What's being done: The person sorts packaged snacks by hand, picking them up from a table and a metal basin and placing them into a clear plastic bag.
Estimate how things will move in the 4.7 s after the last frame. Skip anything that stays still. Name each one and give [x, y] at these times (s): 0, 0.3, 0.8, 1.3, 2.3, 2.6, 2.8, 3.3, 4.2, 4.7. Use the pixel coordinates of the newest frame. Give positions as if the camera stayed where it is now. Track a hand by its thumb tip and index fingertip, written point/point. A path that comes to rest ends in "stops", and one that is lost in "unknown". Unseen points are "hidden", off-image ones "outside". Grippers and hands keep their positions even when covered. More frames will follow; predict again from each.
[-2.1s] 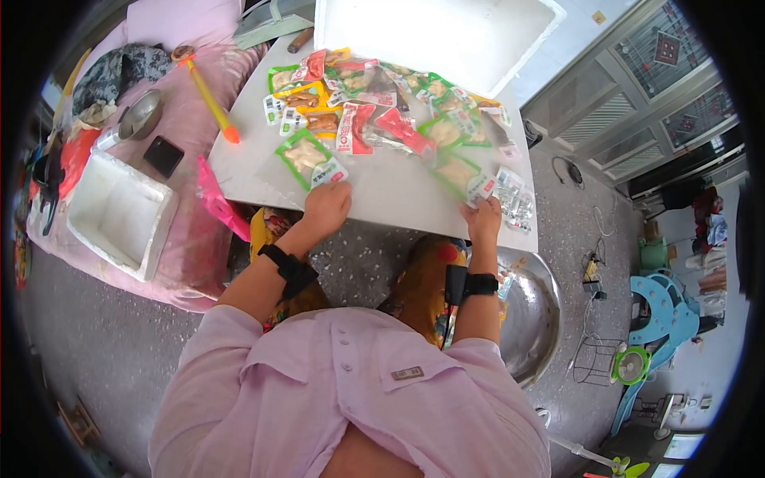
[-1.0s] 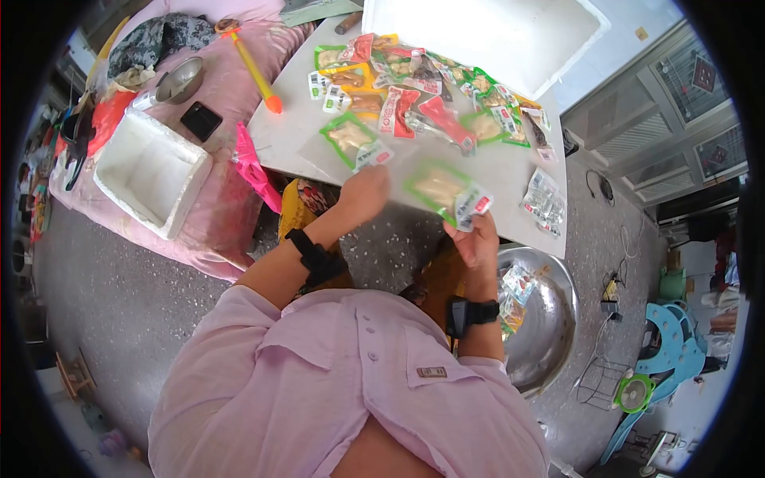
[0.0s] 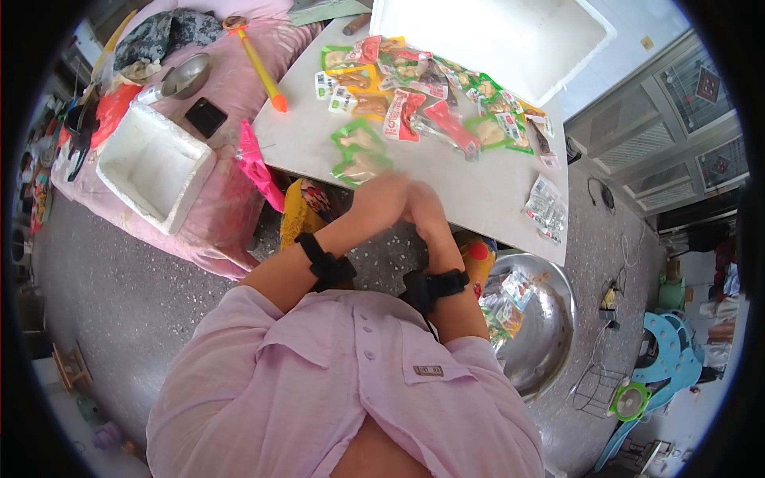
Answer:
green snack packet: [365, 167] [362, 165] [342, 156] [341, 156] [342, 156] [344, 160] stops
green snack packet: [493, 130] [493, 130] [493, 130] [493, 130] [518, 151] [463, 203] [452, 198] [446, 195] [423, 190] [395, 176]
left hand: [402, 190]/[403, 181] [395, 192]/[396, 185] [388, 188]/[393, 176] [384, 195]/[384, 191] [385, 190]/[384, 187] [395, 185]/[394, 183] [405, 188]/[405, 184] [405, 187]/[406, 184] [400, 202]/[403, 193] [402, 205]/[402, 198]
right hand: [406, 191]/[400, 189] [398, 184]/[392, 184] [387, 175]/[377, 170] [482, 165]/[481, 158] [524, 168]/[526, 163] [472, 219]/[473, 209] [458, 216]/[460, 203] [445, 209]/[447, 198] [429, 208]/[429, 194] [408, 201]/[404, 200]

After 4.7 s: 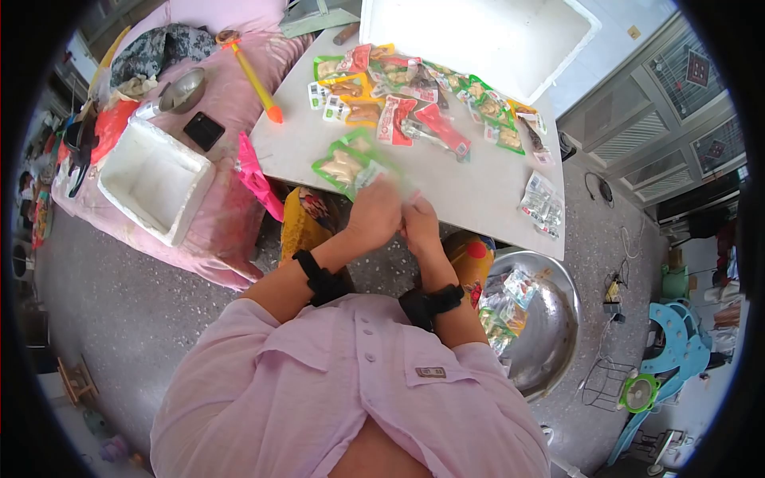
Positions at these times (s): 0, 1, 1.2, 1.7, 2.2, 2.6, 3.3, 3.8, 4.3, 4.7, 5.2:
clear zip bag with green snack packet: [354, 161] [351, 161] [354, 167] [381, 215] [412, 244] [437, 279] [528, 349] [538, 360] [516, 347] stops
green snack packet: [343, 170] [333, 162] [333, 161] [348, 230] hidden hidden hidden hidden hidden hidden hidden
green snack packet: [388, 179] [362, 156] [366, 156] [393, 233] hidden hidden hidden hidden hidden hidden hidden
left hand: [397, 207]/[396, 201] [365, 219]/[372, 197] [354, 207]/[366, 192] [360, 172]/[373, 171] [388, 215]/[403, 216] [426, 251]/[433, 254] [376, 244]/[376, 245] [363, 243]/[362, 242] [354, 230]/[356, 226] [244, 175]/[244, 170] [176, 200]/[175, 203]
right hand: [403, 204]/[399, 203] [389, 185]/[382, 182] [411, 200]/[409, 197] [427, 209]/[430, 191] [454, 257]/[455, 252] [474, 296]/[474, 289] [541, 352]/[541, 354] [545, 364]/[544, 365] [500, 319]/[500, 318] [491, 262]/[494, 257] [472, 258]/[474, 253]

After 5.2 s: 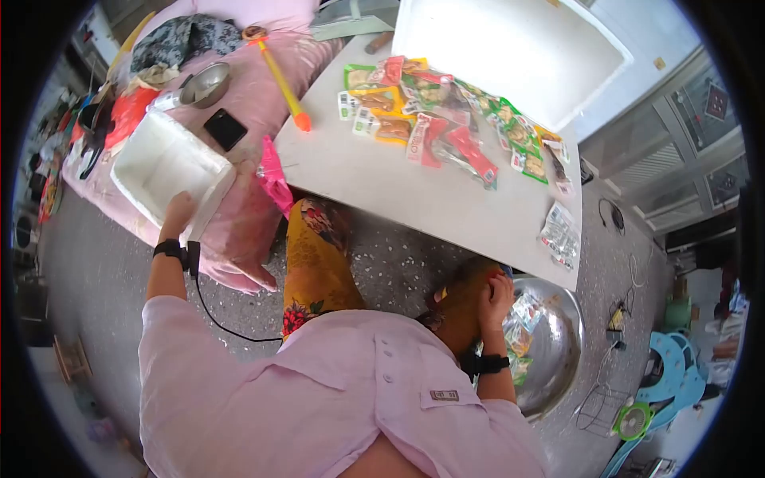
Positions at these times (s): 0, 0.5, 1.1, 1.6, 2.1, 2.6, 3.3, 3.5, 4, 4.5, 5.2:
clear zip bag: hidden [165, 166] [358, 204] [369, 205] [372, 204] [367, 185] [359, 163] [359, 167] [357, 165] [351, 165] [353, 170]
red snack packet: [471, 153] [471, 153] [471, 153] [471, 153] [471, 153] [471, 153] [471, 153] [471, 153] [469, 146] [479, 148] [418, 208]
left hand: [193, 200]/[191, 202] [168, 178]/[168, 179] [373, 210]/[373, 212] [396, 224]/[391, 224] [397, 231]/[393, 226] [383, 223]/[381, 222] [376, 195]/[375, 192] [387, 195]/[385, 192] stops
right hand: [490, 286]/[492, 281] [494, 283]/[497, 278] [404, 218]/[399, 216] [407, 220]/[402, 218] [408, 223]/[402, 223] [399, 211]/[391, 212] [402, 193]/[404, 186] [469, 172]/[483, 158] [475, 171]/[482, 162] [504, 172]/[504, 166] [450, 204]/[450, 202]

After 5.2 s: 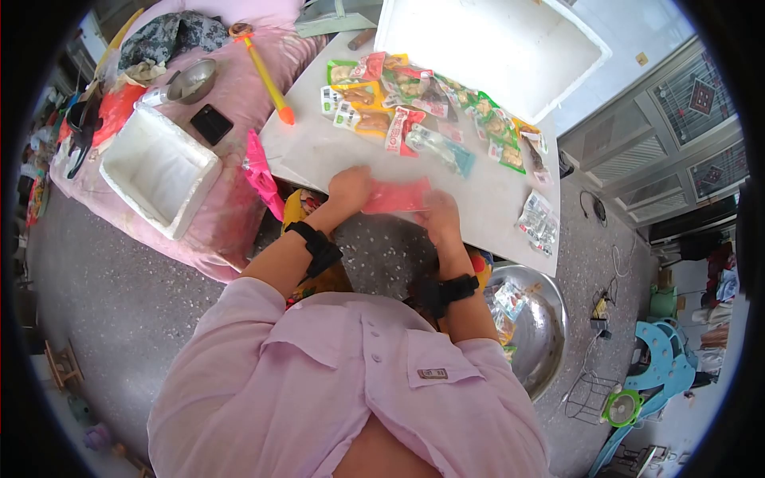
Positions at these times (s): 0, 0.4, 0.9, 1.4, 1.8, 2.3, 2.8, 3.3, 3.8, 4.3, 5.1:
red snack packet: [397, 196] [400, 190] [357, 172] [346, 157] [345, 156] [344, 156] [345, 158] [352, 162] [352, 162] [352, 161] [347, 156]
red snack packet: [404, 131] [404, 131] [404, 131] [404, 131] [405, 130] [407, 136] [415, 183] [425, 198] [419, 222] [419, 211] [349, 179]
teal and clear snack packet: [440, 149] [440, 149] [440, 149] [440, 149] [447, 144] [463, 161] stops
left hand: [368, 180]/[363, 179] [371, 179]/[370, 175] [385, 198]/[385, 196] [370, 185]/[373, 175] [371, 187]/[370, 186] [371, 188]/[371, 184] [384, 206]/[397, 182] [410, 214]/[419, 198] [395, 209]/[397, 204] [372, 209]/[365, 204] [385, 202]/[384, 196]
right hand: [428, 191]/[428, 190] [421, 192]/[419, 192] [388, 196]/[384, 195] [404, 164]/[402, 165] [408, 149]/[413, 139] [403, 159]/[409, 137] [416, 193]/[415, 183] [440, 207]/[444, 198] [446, 227]/[442, 220] [439, 220]/[437, 219] [386, 194]/[383, 193]

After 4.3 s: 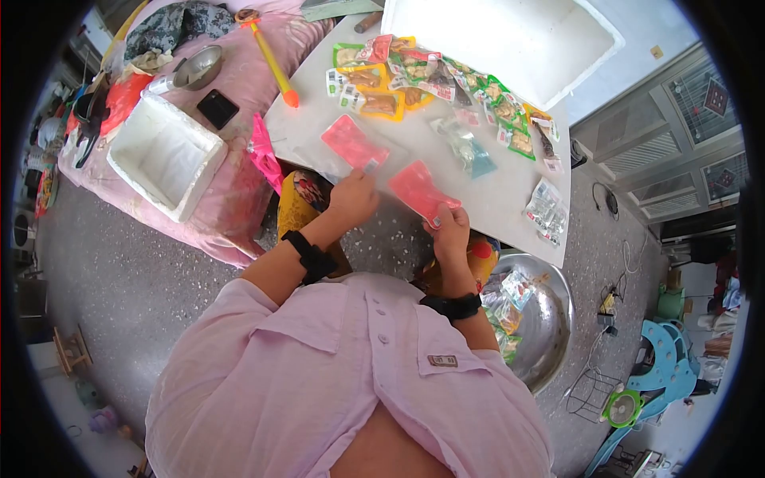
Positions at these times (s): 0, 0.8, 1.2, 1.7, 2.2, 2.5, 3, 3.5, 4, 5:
red snack packet: [355, 143] [349, 138] [357, 131] [362, 124] [360, 124] [363, 127] [366, 132] [366, 132] hidden hidden
red snack packet: [423, 195] [352, 161] [335, 152] [342, 145] [340, 144] [342, 147] [345, 150] [345, 150] hidden hidden
red snack packet: [375, 49] [375, 49] [375, 49] [375, 49] [375, 49] [375, 49] [379, 45] [386, 43] [425, 170] [405, 169]
clear packet of dark meat with red label: [440, 80] [440, 80] [440, 80] [440, 80] [446, 79] [456, 99] stops
left hand: [374, 192]/[368, 187] [386, 185]/[386, 179] [378, 176]/[377, 173] [384, 172]/[385, 165] [384, 172]/[384, 167] [381, 114]/[378, 108] [368, 64]/[369, 56] [360, 35]/[360, 40] [382, 158]/[383, 148] [390, 174]/[388, 171]
right hand: [443, 204]/[440, 203] [389, 176]/[386, 176] [389, 171]/[383, 171] [461, 118]/[467, 112] [453, 95]/[456, 93] [454, 132]/[462, 125] [442, 144]/[447, 134] [445, 141]/[452, 133] [457, 186]/[454, 182] [415, 178]/[414, 176]

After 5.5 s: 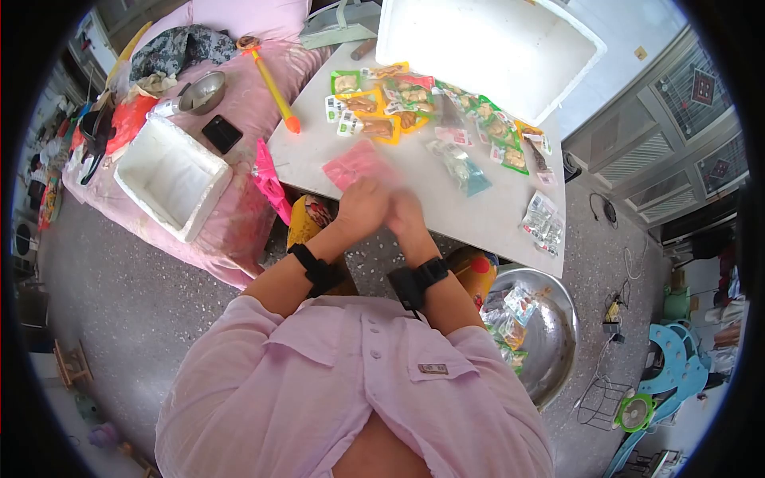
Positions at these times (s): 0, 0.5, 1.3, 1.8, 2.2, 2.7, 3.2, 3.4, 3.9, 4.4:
clear zip bag: [361, 168] [364, 169] [385, 191] [399, 221] [413, 273] [529, 334] [490, 380] [519, 389] [523, 375] hidden
red snack packet: [377, 168] [373, 165] [388, 208] [421, 234] hidden hidden hidden hidden hidden hidden
left hand: [383, 199]/[380, 198] [357, 211]/[365, 195] [366, 155]/[369, 157] [361, 195]/[364, 194] [395, 244]/[401, 243] [385, 250]/[385, 253] [366, 257]/[365, 258] [365, 258]/[365, 259] [366, 251]/[366, 252] [260, 188]/[262, 188]
right hand: [389, 191]/[390, 188] [394, 193]/[395, 191] [420, 205]/[424, 187] [446, 225]/[448, 222] [435, 284]/[437, 277] [538, 348]/[536, 347] [506, 384]/[506, 385] [530, 396]/[530, 396] [504, 380]/[506, 379] [494, 281]/[498, 276]

